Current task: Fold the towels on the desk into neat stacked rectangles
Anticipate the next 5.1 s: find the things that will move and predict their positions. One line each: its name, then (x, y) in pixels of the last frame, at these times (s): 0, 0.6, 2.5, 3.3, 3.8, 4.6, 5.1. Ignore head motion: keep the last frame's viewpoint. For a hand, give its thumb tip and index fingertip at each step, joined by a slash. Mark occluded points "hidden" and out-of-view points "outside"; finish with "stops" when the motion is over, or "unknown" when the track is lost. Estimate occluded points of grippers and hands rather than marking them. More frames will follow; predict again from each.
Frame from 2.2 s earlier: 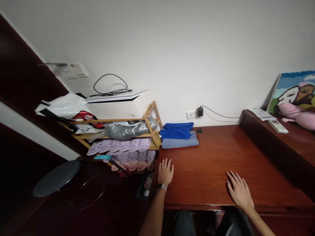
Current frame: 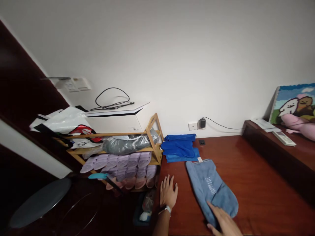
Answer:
light blue-gray towel: (211, 190) hidden (218, 216) (223, 173) (221, 183) (219, 195) (220, 197)
left hand: (174, 184)/(173, 176) (174, 184)/(173, 177) (133, 204)/(133, 200) (144, 147)/(144, 147) (160, 195)/(158, 199) (152, 223)/(156, 218) (151, 228)/(154, 219)

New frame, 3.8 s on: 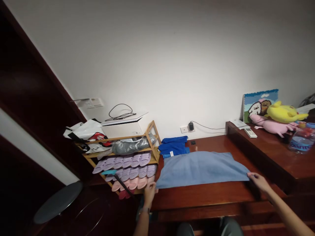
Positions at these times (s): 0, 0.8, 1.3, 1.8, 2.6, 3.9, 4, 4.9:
light blue-gray towel: (202, 169) (202, 181) (202, 181) (201, 181) (203, 183) (205, 183) stops
left hand: (157, 181)/(155, 184) (151, 204)/(154, 201) (151, 206)/(153, 201) (165, 170)/(167, 167) (168, 169)/(167, 164) (174, 178)/(175, 171) (180, 182)/(181, 173) (165, 183)/(167, 180)
right hand: (249, 171)/(248, 173) (254, 192)/(253, 191) (256, 196)/(256, 192) (228, 162)/(227, 159) (227, 163)/(228, 157) (214, 173)/(214, 164) (212, 176)/(211, 167) (221, 178)/(218, 173)

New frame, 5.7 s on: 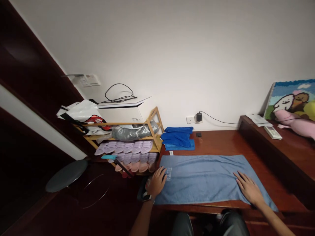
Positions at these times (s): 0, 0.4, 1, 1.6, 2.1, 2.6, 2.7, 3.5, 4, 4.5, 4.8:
light blue-gray towel: (207, 179) (207, 179) (208, 179) (205, 180) (204, 179) (211, 179) (212, 179) (177, 183) (175, 181) (167, 179) (189, 176)
left hand: (165, 176)/(167, 170) (165, 172)/(167, 168) (167, 162)/(168, 158) (167, 166)/(166, 161) (226, 186)/(226, 185) (277, 206)/(279, 201) (276, 205)/(275, 200) (149, 205)/(152, 208) (148, 204)/(151, 206) (139, 179)/(141, 177) (148, 159)/(147, 157)
right hand: (237, 181)/(234, 174) (238, 181)/(235, 173) (228, 163)/(228, 157) (239, 167)/(240, 161) (245, 155)/(246, 155) (246, 155)/(245, 158) (247, 155)/(246, 157) (159, 160)/(158, 160) (159, 158)/(159, 159) (191, 146)/(192, 146) (223, 147)/(219, 144)

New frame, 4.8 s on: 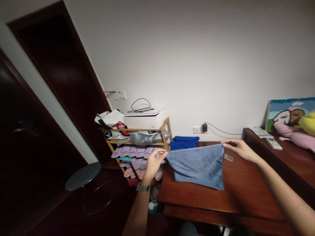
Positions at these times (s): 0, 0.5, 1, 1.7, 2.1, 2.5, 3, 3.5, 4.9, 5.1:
light blue-gray towel: (198, 167) (218, 179) (221, 180) (211, 186) (212, 183) (214, 181) (216, 188) (212, 188) (209, 186) (209, 186)
left hand: (168, 152)/(166, 152) (180, 155)/(177, 155) (186, 149)/(185, 149) (202, 172)/(202, 165) (204, 163)/(204, 158) (201, 165)/(199, 161) (201, 176)/(201, 169) (203, 169)/(203, 164) (195, 164)/(195, 159) (194, 164)/(194, 159)
right hand: (223, 145)/(221, 145) (257, 158)/(253, 155) (247, 155)/(246, 154) (214, 171)/(214, 165) (213, 165)/(213, 160) (212, 162)/(209, 157) (225, 178)/(227, 172) (220, 169)/(220, 164) stops

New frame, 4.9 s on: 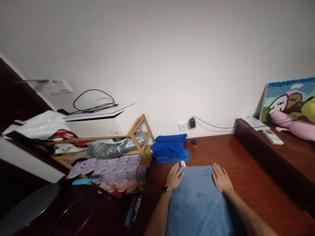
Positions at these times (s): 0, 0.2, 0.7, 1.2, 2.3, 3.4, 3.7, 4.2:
left hand: (182, 173)/(183, 165) (182, 173)/(182, 165) (182, 168)/(182, 161) (185, 176)/(184, 167) (204, 197)/(203, 185) (195, 210)/(195, 195) (181, 209)/(179, 195) (177, 208)/(178, 196)
right hand: (213, 173)/(213, 164) (213, 173)/(213, 164) (212, 171)/(211, 163) (212, 172)/(212, 163) (213, 186)/(212, 175) (220, 205)/(218, 191) (219, 205)/(218, 191) (218, 202)/(216, 189)

